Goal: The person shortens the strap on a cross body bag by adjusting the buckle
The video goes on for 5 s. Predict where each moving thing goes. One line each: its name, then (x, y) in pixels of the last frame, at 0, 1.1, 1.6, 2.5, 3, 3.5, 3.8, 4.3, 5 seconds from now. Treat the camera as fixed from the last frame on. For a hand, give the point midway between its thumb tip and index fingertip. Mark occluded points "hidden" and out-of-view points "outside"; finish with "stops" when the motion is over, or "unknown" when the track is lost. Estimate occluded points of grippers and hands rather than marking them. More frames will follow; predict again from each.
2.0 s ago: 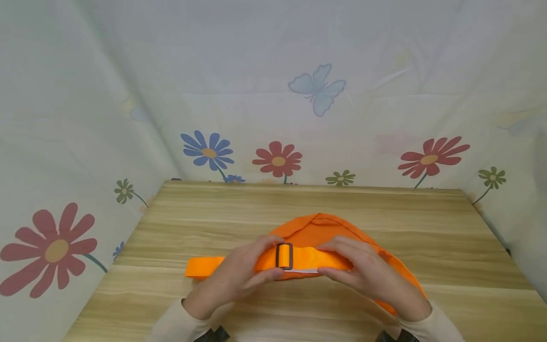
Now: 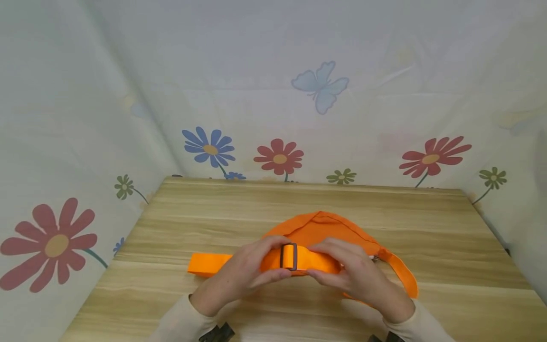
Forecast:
left hand: (285, 255) (282, 253) (282, 250) (275, 250) (275, 252) (273, 256) (273, 253) (282, 258) (286, 259)

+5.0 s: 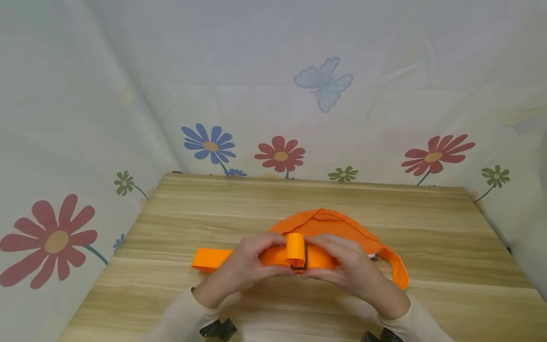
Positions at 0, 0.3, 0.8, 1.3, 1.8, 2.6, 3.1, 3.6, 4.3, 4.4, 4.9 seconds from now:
left hand: (287, 257) (288, 257) (288, 258) (275, 253) (246, 252) (288, 255) (285, 254) (291, 256) (293, 251) stops
right hand: (296, 257) (297, 259) (295, 257) (299, 253) (306, 251) (300, 252) (310, 256) (313, 257) (313, 254) (313, 253) (308, 251)

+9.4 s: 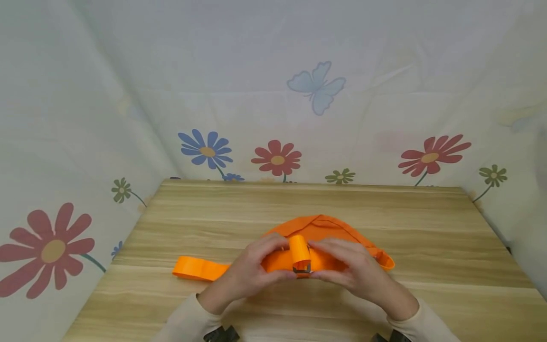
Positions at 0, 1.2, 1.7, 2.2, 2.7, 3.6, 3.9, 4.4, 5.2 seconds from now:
left hand: (291, 260) (293, 261) (286, 259) (260, 261) (236, 264) (288, 255) (289, 255) (295, 251) (294, 245)
right hand: (303, 258) (301, 258) (304, 258) (306, 259) (303, 261) (314, 257) (316, 257) (314, 256) (318, 252)

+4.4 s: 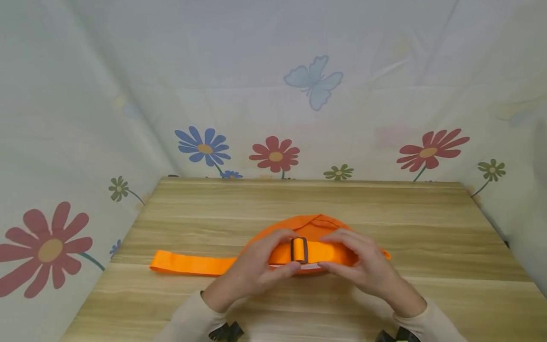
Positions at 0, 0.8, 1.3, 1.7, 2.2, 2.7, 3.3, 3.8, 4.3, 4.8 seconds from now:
left hand: (293, 248) (292, 242) (297, 244) (312, 246) (304, 241) (300, 246) (303, 244) (312, 249) (308, 254) (308, 253)
right hand: (312, 252) (316, 249) (311, 249) (312, 248) (323, 246) (322, 246) (321, 245) (320, 248) (317, 249) (318, 252)

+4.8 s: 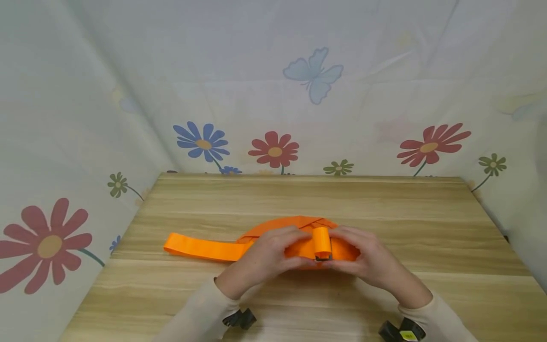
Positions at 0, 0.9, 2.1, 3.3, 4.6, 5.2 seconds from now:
left hand: (307, 248) (254, 249) (303, 242) (296, 248) (273, 249) (253, 252)
right hand: (317, 248) (319, 246) (335, 243) (327, 247) (347, 243) (376, 243)

